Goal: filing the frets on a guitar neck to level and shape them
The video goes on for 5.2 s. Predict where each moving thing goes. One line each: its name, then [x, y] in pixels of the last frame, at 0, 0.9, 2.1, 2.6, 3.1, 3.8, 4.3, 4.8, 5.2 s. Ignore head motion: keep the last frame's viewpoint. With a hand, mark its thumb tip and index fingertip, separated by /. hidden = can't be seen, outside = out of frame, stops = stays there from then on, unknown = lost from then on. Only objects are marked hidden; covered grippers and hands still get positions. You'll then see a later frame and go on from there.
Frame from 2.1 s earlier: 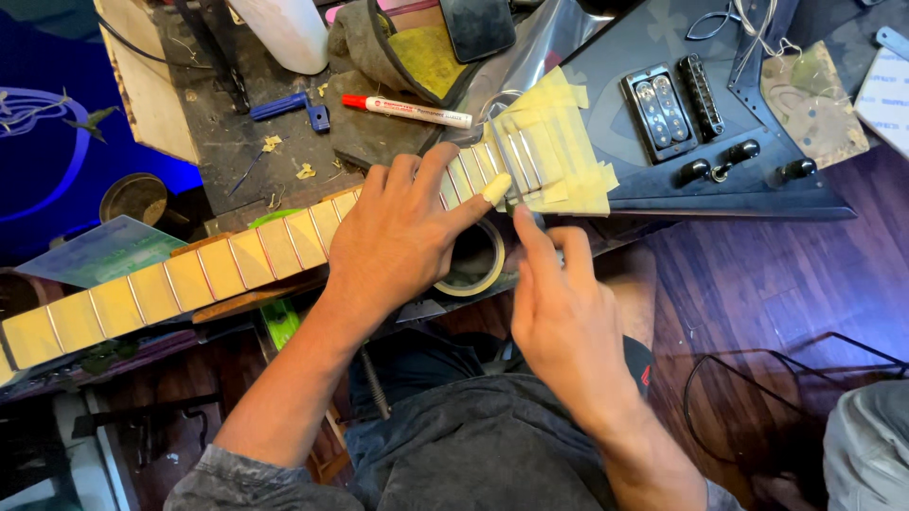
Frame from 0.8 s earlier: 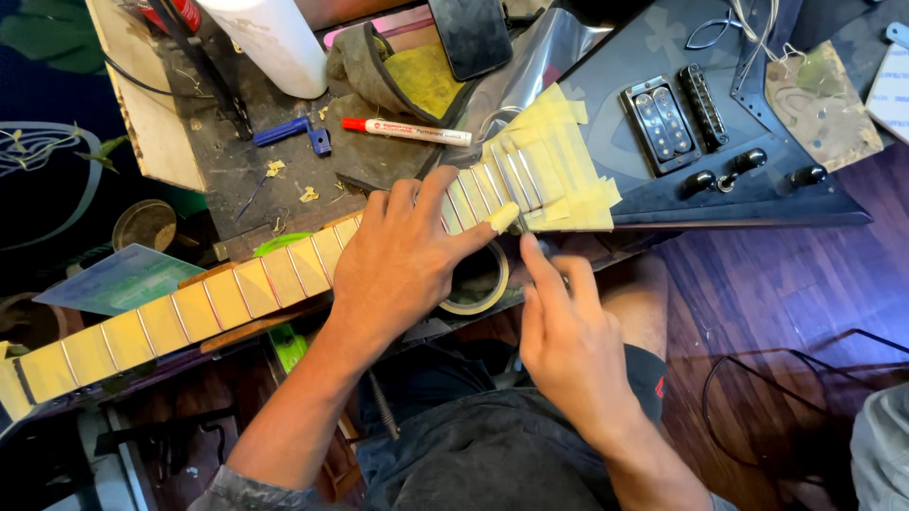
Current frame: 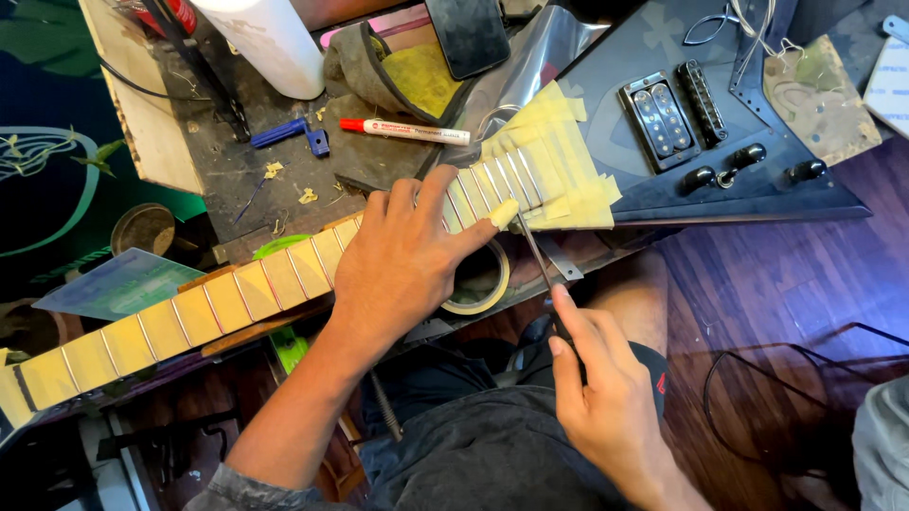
fret file with black and blue handle: [545, 277] [549, 288] [541, 276] [535, 259] [522, 225] [592, 268] [544, 283] [547, 276] [575, 215]
left hand: [444, 238]/[481, 220] [442, 236]/[482, 223] [442, 240]/[484, 219] [448, 236]/[487, 219] [449, 230]/[487, 202] [449, 247]/[479, 232] [441, 251]/[485, 227] [439, 248]/[484, 229] [453, 233]/[480, 201]
right hand: [561, 341]/[562, 290] [557, 355]/[552, 308] [550, 338]/[546, 295] [548, 323]/[527, 269] [532, 303]/[524, 240] [609, 329]/[611, 267] [574, 334]/[556, 289] [568, 332]/[555, 287] [592, 262]/[585, 212]

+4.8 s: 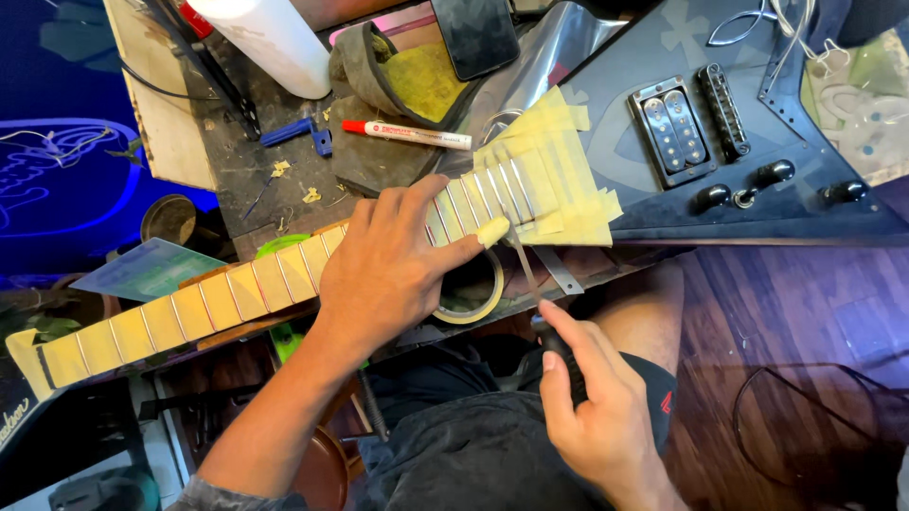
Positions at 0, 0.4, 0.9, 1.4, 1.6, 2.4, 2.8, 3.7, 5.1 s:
fret file with black and blue handle: [535, 295] [569, 233] [579, 286] [576, 302] [572, 304] [570, 322] [558, 323] [519, 287] [515, 302]
left hand: [432, 257]/[478, 240] [445, 243]/[472, 213] [452, 248]/[451, 221] [453, 245]/[453, 215] [428, 243]/[454, 206] [432, 246]/[436, 212] [438, 240]/[426, 220] [447, 236]/[435, 213] [434, 266]/[466, 232]
right hand: [554, 355]/[544, 308] [584, 284]/[581, 230] [593, 341]/[591, 289] [591, 356]/[589, 308] [587, 360]/[583, 309] [590, 379]/[585, 326] [580, 383]/[574, 326] [540, 357]/[541, 304] [530, 364]/[526, 312]

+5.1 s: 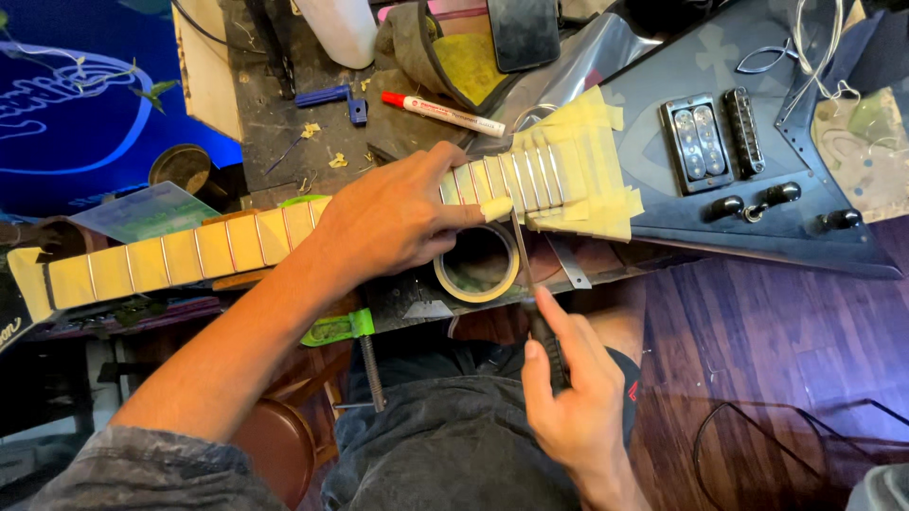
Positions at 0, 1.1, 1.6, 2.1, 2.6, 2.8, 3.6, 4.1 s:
fret file with black and blue handle: [530, 281] [512, 203] [509, 205] [514, 225] [519, 253] [520, 258] [527, 288] [528, 287]
right hand: [537, 342]/[540, 292] [522, 257]/[524, 204] [528, 258]/[525, 210] [529, 284]/[532, 233] [527, 319]/[535, 257] [524, 320]/[533, 264] [539, 351]/[545, 300] [535, 345]/[543, 297]

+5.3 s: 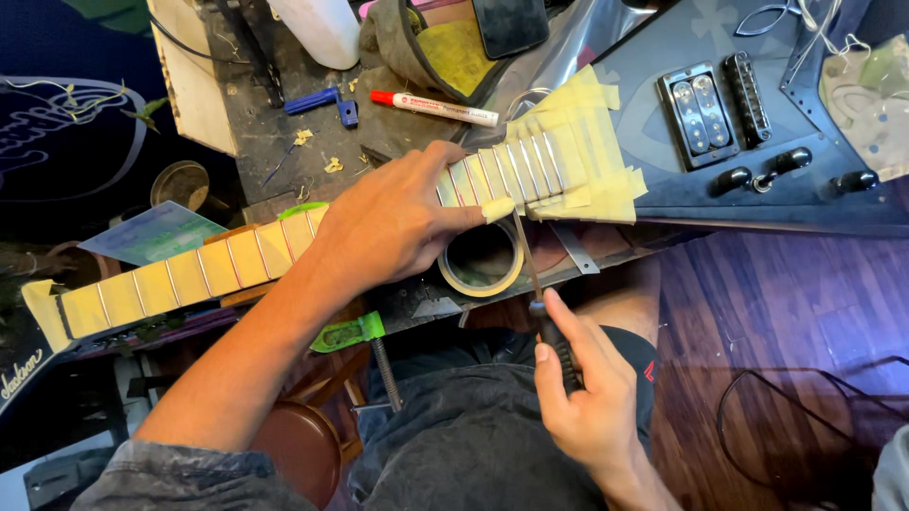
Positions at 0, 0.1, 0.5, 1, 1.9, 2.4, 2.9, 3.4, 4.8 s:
fret file with black and blue handle: [537, 288] [528, 255] [530, 277] [525, 260] [525, 251] [516, 209] [527, 230] [540, 286] [519, 221]
right hand: [546, 345]/[549, 296] [534, 306]/[537, 258] [540, 339]/[541, 291] [533, 319]/[536, 269] [535, 303]/[538, 250] [535, 258]/[527, 209] [549, 280]/[546, 225] [561, 342]/[555, 288] [537, 269]/[536, 216]

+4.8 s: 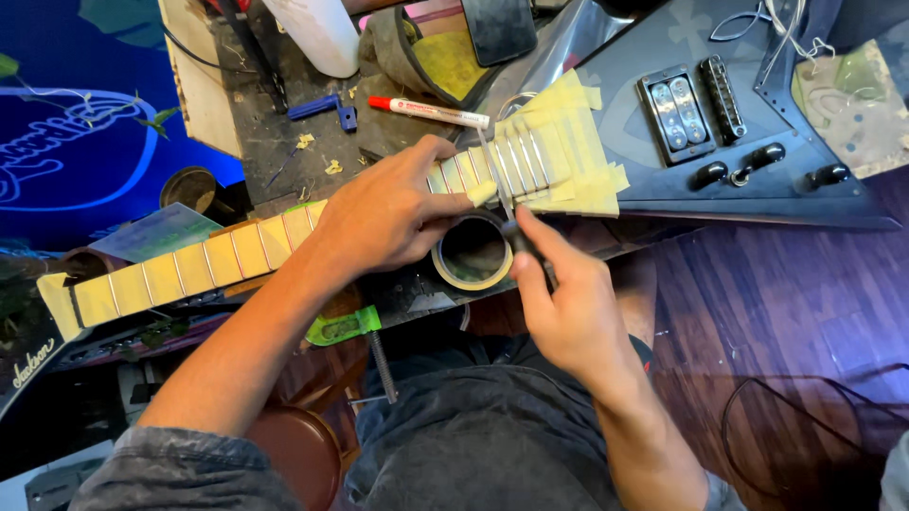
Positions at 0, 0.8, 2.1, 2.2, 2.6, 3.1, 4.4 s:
fret file with black and blue handle: [507, 213] [524, 269] [519, 244] [524, 255] [530, 248] [522, 226] [530, 276]
right hand: [524, 259]/[523, 209] [538, 310]/[528, 257] [534, 297]/[531, 240] [539, 309]/[533, 255] [554, 295]/[540, 247] [544, 278]/[537, 226] [551, 330]/[546, 278]

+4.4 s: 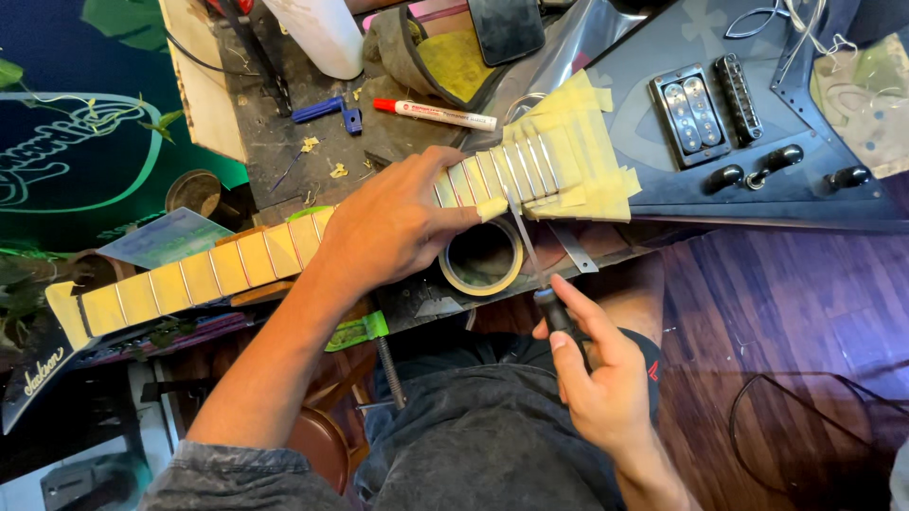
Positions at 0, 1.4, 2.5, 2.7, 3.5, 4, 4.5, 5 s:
fret file with black and blue handle: [540, 280] [514, 222] [536, 283] [514, 217] [530, 271] [552, 247] [547, 265] [524, 268]
left hand: [455, 230]/[475, 221] [456, 226]/[479, 219] [459, 231]/[481, 213] [455, 235]/[478, 212] [461, 230]/[477, 214] [462, 231]/[463, 206] [469, 224]/[471, 167] [461, 227]/[482, 221]
right hand: [561, 335]/[556, 281] [534, 278]/[525, 221] [555, 341]/[551, 285] [531, 266]/[527, 215] [542, 323]/[543, 268] [559, 307]/[568, 245] [554, 326]/[560, 267] [530, 326]/[533, 277]

